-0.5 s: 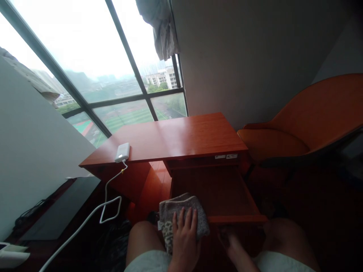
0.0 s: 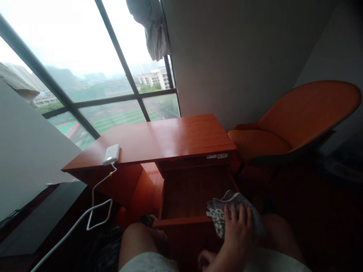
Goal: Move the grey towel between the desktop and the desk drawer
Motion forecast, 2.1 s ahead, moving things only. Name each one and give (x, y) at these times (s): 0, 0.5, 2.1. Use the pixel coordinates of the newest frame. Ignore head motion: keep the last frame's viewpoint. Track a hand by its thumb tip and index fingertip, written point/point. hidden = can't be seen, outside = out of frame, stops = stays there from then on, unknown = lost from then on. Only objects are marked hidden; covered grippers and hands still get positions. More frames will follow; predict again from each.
grey patterned towel: (234, 214) (213, 214) (258, 196)
red-brown wooden desk drawer: (199, 196) (199, 196) (205, 206)
left hand: (257, 237)/(252, 209) (218, 236)/(222, 215) (157, 231)/(160, 222)
right hand: (207, 238)/(207, 228) (228, 238)/(217, 228) (259, 192)/(257, 191)

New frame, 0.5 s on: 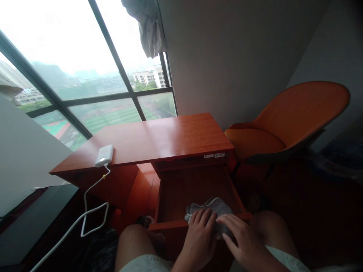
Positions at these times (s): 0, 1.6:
grey patterned towel: (210, 214) (254, 194)
red-brown wooden desk drawer: (196, 198) (202, 206)
left hand: (216, 236)/(219, 215) (153, 234)/(157, 225)
right hand: (226, 238)/(215, 228) (255, 190)/(253, 189)

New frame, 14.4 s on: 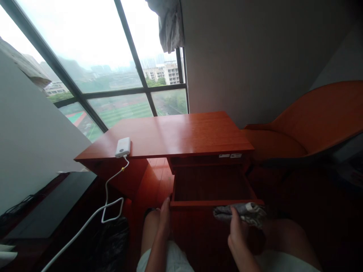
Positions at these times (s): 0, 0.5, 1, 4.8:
grey patterned towel: (241, 214) (197, 207) (181, 198) (249, 200)
right hand: (233, 205)/(235, 208) (181, 207)/(183, 207) (166, 203)/(168, 205) (237, 205)/(241, 209)

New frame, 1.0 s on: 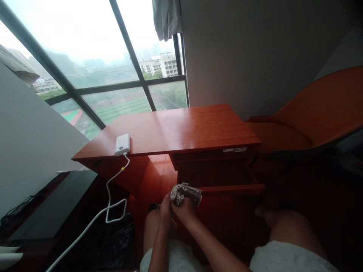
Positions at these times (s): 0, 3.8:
grey patterned towel: (186, 195) (255, 195)
right hand: (170, 201)/(172, 202) (243, 199)/(247, 203)

